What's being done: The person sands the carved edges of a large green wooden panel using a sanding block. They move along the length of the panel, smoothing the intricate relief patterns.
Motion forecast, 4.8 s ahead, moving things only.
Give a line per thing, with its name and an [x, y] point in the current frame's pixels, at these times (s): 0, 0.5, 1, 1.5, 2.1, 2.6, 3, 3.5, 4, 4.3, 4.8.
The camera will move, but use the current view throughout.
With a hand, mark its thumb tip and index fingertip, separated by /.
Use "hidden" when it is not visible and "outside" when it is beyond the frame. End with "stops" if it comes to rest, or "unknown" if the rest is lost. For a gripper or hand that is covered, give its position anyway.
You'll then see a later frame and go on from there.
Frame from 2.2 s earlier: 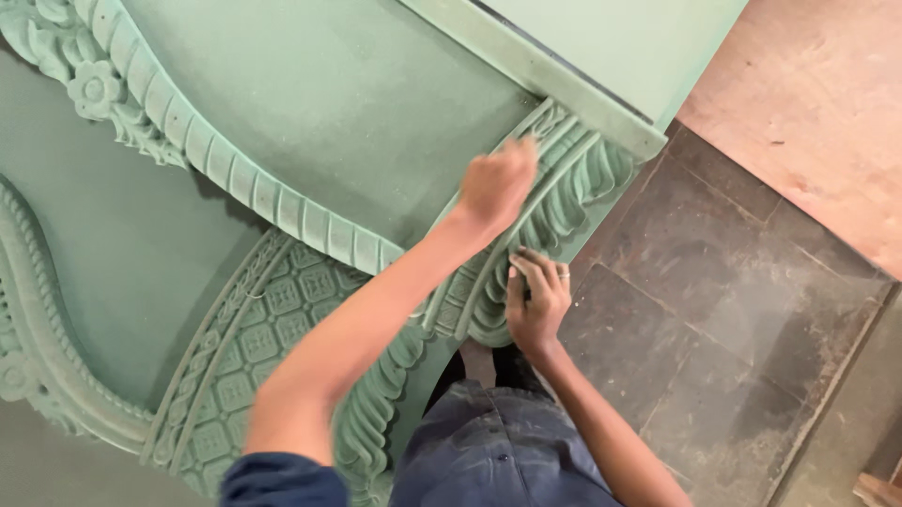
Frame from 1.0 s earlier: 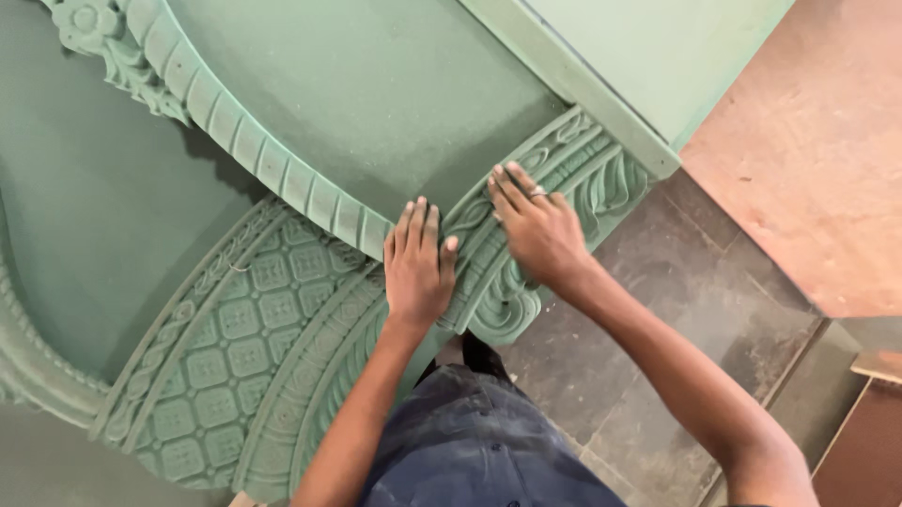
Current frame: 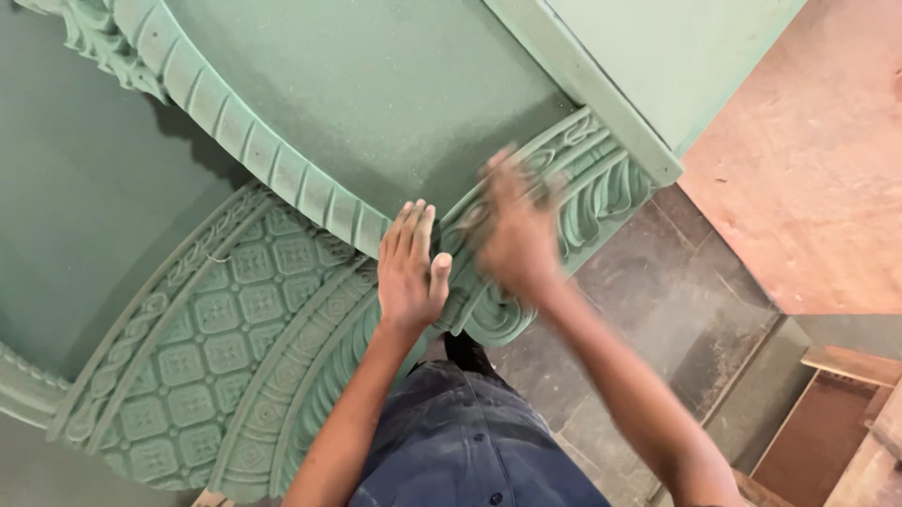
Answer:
dark grey folded sandpaper piece: hidden hidden hidden [446, 219] hidden hidden hidden hidden [589, 149] [572, 139] [496, 201]
left hand: [448, 251]/[428, 208] [433, 250]/[408, 202] [421, 247]/[398, 199] [398, 257]/[377, 202] [390, 263]/[369, 205] [407, 261]/[385, 207] [429, 263]/[406, 210] [460, 255]/[449, 205] [474, 272]/[451, 215] [479, 291]/[455, 239] [454, 305]/[433, 257]
right hand: [479, 215]/[500, 159] [484, 220]/[470, 184] [488, 207]/[480, 178] [476, 234]/[452, 204] [500, 220]/[486, 201] [489, 217]/[500, 165] [508, 197]/[525, 145] [524, 167]/[554, 115] [493, 193]/[527, 144] [535, 192]/[541, 147] [507, 219]/[522, 169]

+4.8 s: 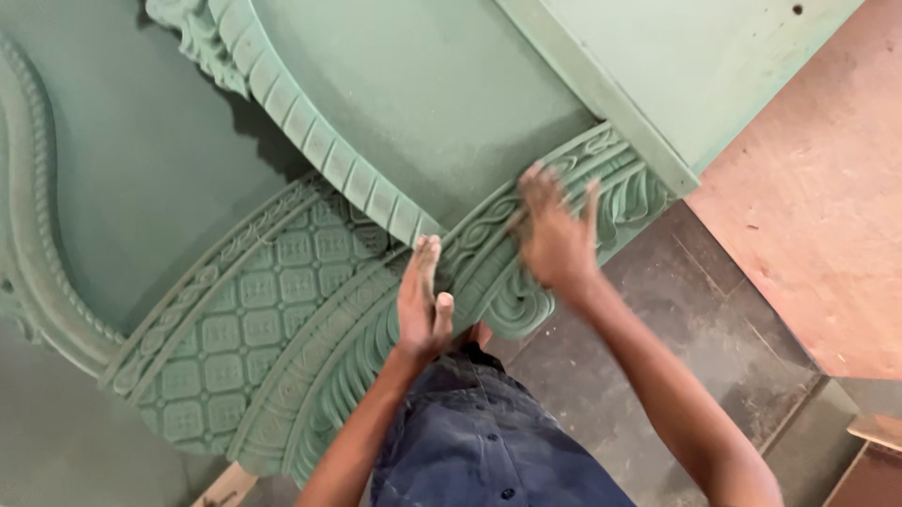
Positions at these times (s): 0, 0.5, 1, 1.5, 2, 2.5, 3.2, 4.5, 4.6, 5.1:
dark grey folded sandpaper piece: [499, 197] [420, 249] [446, 280] [441, 270] [411, 292] [419, 281] [431, 264] [419, 304] [435, 288] [456, 261]
left hand: [447, 289]/[433, 243] [415, 311]/[396, 265] [406, 307]/[385, 266] [398, 321]/[380, 276] [391, 313]/[388, 284] [406, 270]/[407, 245] [457, 262]/[427, 253] [435, 302]/[454, 258] [436, 299]/[456, 258] [442, 300]/[455, 248]
right hand: [510, 219]/[528, 174] [432, 313]/[430, 260] [447, 313]/[435, 259] [444, 338]/[432, 281] [434, 323]/[411, 291] [521, 249]/[515, 219] [528, 246]/[521, 230] [522, 251]/[516, 238] [521, 251]/[515, 239] [524, 259]/[518, 246]

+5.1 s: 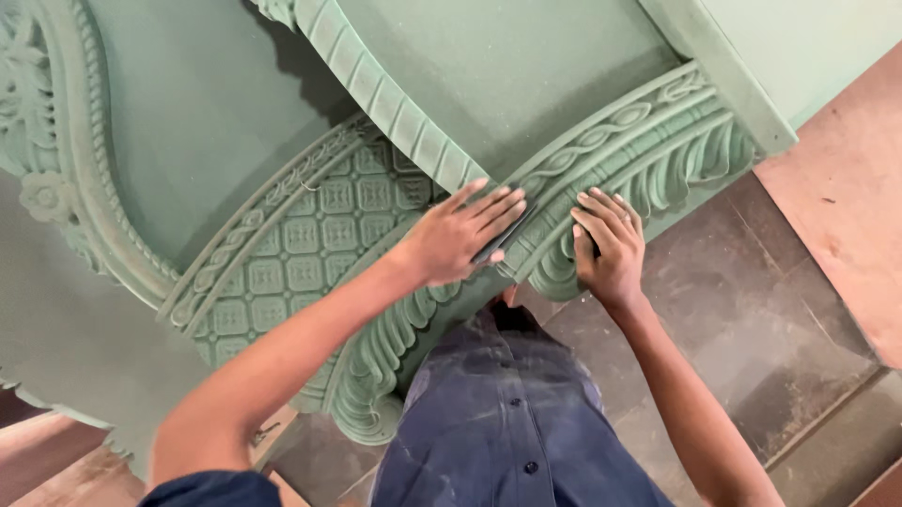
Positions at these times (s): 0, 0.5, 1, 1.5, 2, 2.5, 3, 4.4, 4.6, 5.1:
dark grey folded sandpaper piece: [505, 230] [478, 239] [524, 204] [541, 178] [562, 181] [597, 146] [608, 126] [662, 110] [681, 99] [615, 103]
left hand: [486, 269]/[503, 217] [507, 257]/[514, 199] [525, 244]/[534, 188] [553, 223]/[567, 165] [561, 212]/[579, 159] [577, 195]/[599, 147] [617, 173]/[649, 115] [631, 172]/[668, 123] [659, 143]/[703, 92] [620, 120]/[613, 98]
right hand: [575, 234]/[570, 220] [576, 236]/[571, 222] [581, 234]/[576, 221] [588, 233]/[584, 220] [580, 233]/[577, 221] [572, 244]/[571, 231] [574, 245]/[571, 230] [583, 246]/[584, 231] stops

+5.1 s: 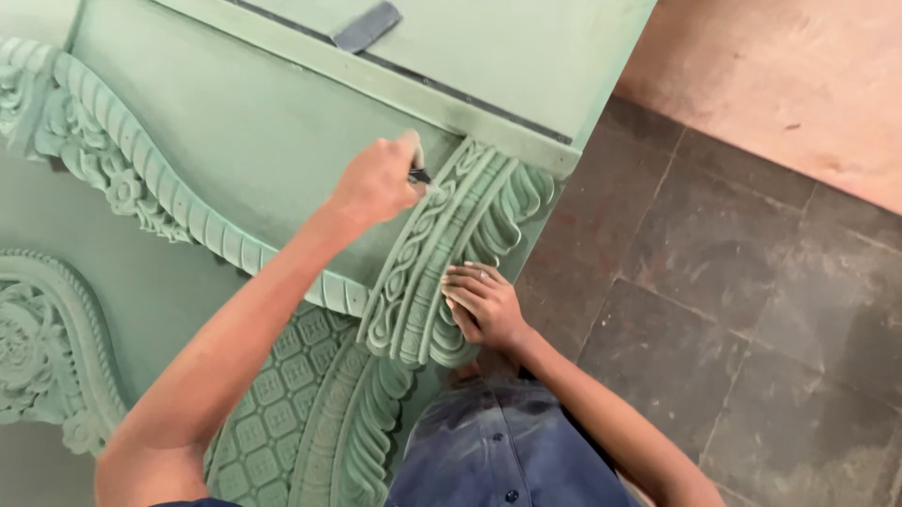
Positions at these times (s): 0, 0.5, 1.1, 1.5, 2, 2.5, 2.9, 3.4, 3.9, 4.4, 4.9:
dark grey folded sandpaper piece: [419, 175] [466, 159] [448, 236] [402, 236] [348, 235] [348, 265] [227, 205] [172, 126] [130, 77] [101, 33] [153, 103]
left hand: [430, 185]/[416, 171] [472, 173]/[457, 163] [444, 245]/[438, 241] [393, 263]/[407, 242] [328, 284]/[316, 264] [271, 242]/[237, 231] [260, 249]/[237, 242] [271, 244]/[246, 237] [213, 178]/[177, 167] [156, 127]/[131, 115] [125, 132]/[102, 117]
right hand: [452, 297]/[446, 287] [452, 297]/[443, 287] [474, 300]/[468, 292] [456, 244]/[444, 235] [349, 246]/[329, 227] [348, 267]/[339, 251] [233, 212]/[228, 196] [168, 138]/[157, 120] [125, 79]/[116, 66] [105, 40]/[91, 27] [94, 47]/[76, 29]

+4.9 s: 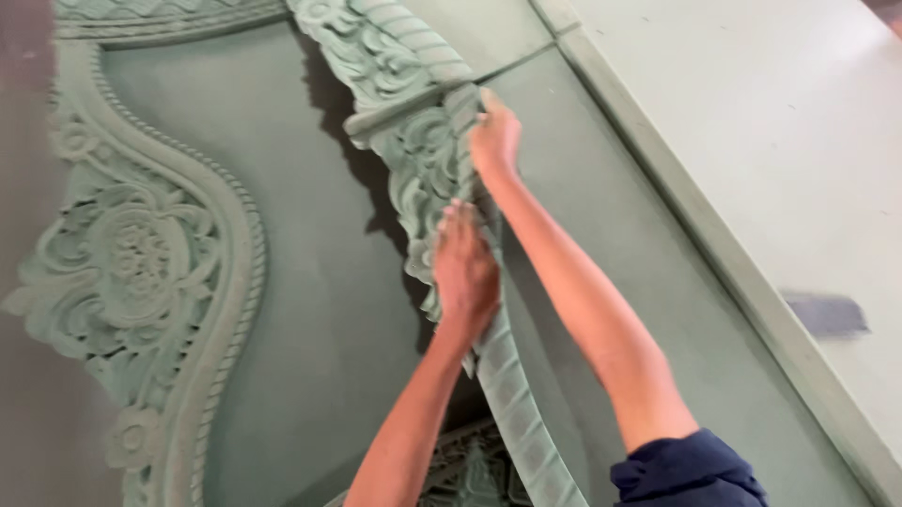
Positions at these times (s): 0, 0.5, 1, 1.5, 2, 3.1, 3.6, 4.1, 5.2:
dark grey folded sandpaper piece: [500, 218] [509, 357] [532, 407] [559, 464] outside outside outside outside outside
left hand: [474, 242]/[464, 209] [436, 243]/[432, 214] [443, 253]/[439, 230] [523, 281]/[507, 247] outside outside outside outside [502, 467]/[525, 419]
right hand: [489, 125]/[488, 99] [507, 369]/[507, 329] [469, 145]/[479, 116] outside/[548, 463] outside outside outside outside outside

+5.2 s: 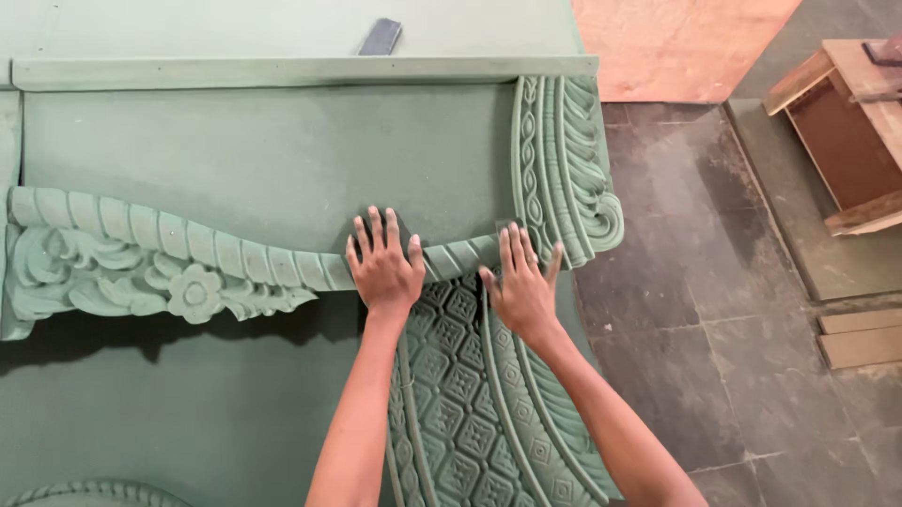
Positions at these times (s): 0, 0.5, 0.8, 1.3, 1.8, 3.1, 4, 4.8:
dark grey folded sandpaper piece: [507, 231] [521, 242] [516, 222] [506, 189] [560, 258] hidden hidden hidden
left hand: [411, 234]/[383, 206] [411, 233]/[384, 205] [415, 240]/[388, 210] [412, 236]/[383, 207] [420, 238]/[392, 207] [419, 239]/[392, 208] [417, 238]/[392, 208] [312, 228]/[314, 215]
right hand: [480, 255]/[505, 217] [498, 264]/[520, 224] [483, 155]/[505, 123] [479, 259]/[504, 222] [532, 278]/[551, 238] [502, 291]/[508, 232] [489, 283]/[492, 230] [466, 297]/[461, 246]

